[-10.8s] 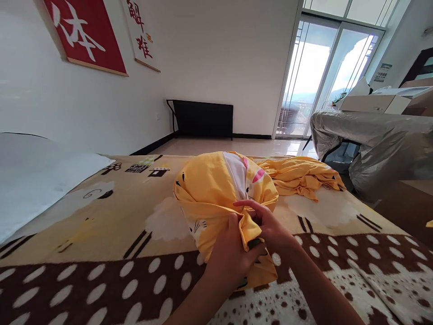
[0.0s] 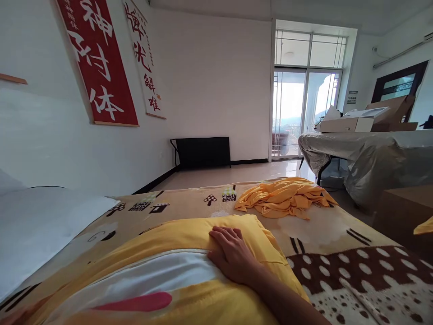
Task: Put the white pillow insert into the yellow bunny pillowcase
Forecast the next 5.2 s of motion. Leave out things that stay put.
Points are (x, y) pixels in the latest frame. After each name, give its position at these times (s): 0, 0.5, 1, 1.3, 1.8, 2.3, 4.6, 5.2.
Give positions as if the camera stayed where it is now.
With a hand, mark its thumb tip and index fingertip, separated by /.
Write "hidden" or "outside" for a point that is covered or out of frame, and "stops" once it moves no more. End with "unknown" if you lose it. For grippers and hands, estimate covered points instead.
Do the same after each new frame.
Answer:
yellow bunny pillowcase: (183, 266) (181, 264) (177, 261) (178, 254) (180, 251) (180, 251) (186, 276) (185, 276)
white pillow insert: (152, 280) (152, 280) (153, 279) (158, 278) (160, 278) (156, 280) (153, 291) (148, 293)
right hand: (209, 256)/(207, 237) (209, 256)/(208, 236) (232, 249)/(224, 244) (244, 246)/(234, 243) (242, 245)/(236, 247) (243, 246)/(233, 243) (263, 224)/(254, 220) (256, 223)/(251, 217)

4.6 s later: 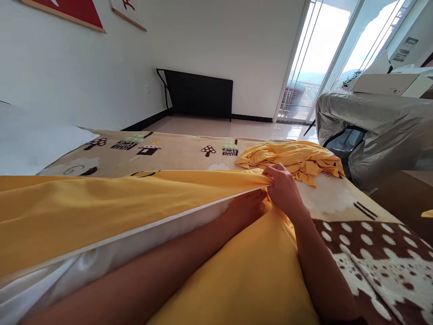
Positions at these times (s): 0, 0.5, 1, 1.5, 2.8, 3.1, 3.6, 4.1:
left hand: (261, 207)/(266, 203) (257, 191)/(261, 182) (254, 191)/(259, 184) (254, 191)/(261, 183) (256, 197)/(261, 190) (253, 191)/(258, 188) (257, 197)/(262, 185) (254, 194)/(257, 186)
right hand: (273, 187)/(262, 180) (264, 184)/(259, 177) (271, 185)/(261, 177) (266, 183)/(259, 177) (263, 184)/(256, 182) (264, 185)/(252, 175) stops

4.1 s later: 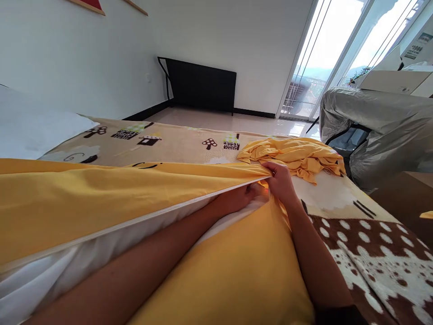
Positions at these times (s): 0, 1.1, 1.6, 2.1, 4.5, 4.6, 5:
yellow bunny pillowcase: (176, 224) (178, 224) (178, 222) (178, 222) (170, 216) (172, 210) (176, 206)
white pillow insert: (125, 239) (128, 239) (128, 238) (128, 239) hidden (118, 252) (138, 235)
left hand: (256, 188)/(259, 180) (256, 185)/(260, 183) (258, 188)/(264, 183) (253, 178)/(255, 170) unknown
right hand: (266, 179)/(255, 169) (264, 181)/(252, 173) (263, 180)/(252, 174) (264, 180)/(252, 175) (266, 191)/(259, 185) (275, 176)/(265, 176) (272, 168)/(268, 168)

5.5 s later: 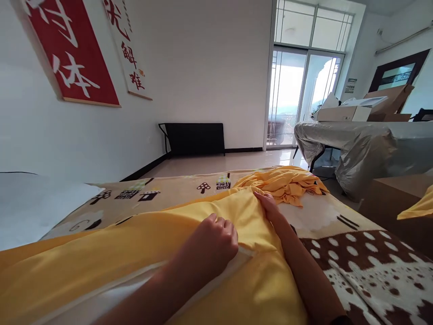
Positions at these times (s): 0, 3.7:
yellow bunny pillowcase: (166, 253) (115, 264)
white pillow insert: (115, 298) outside
right hand: (254, 192)/(255, 196) (269, 123)/(271, 132)

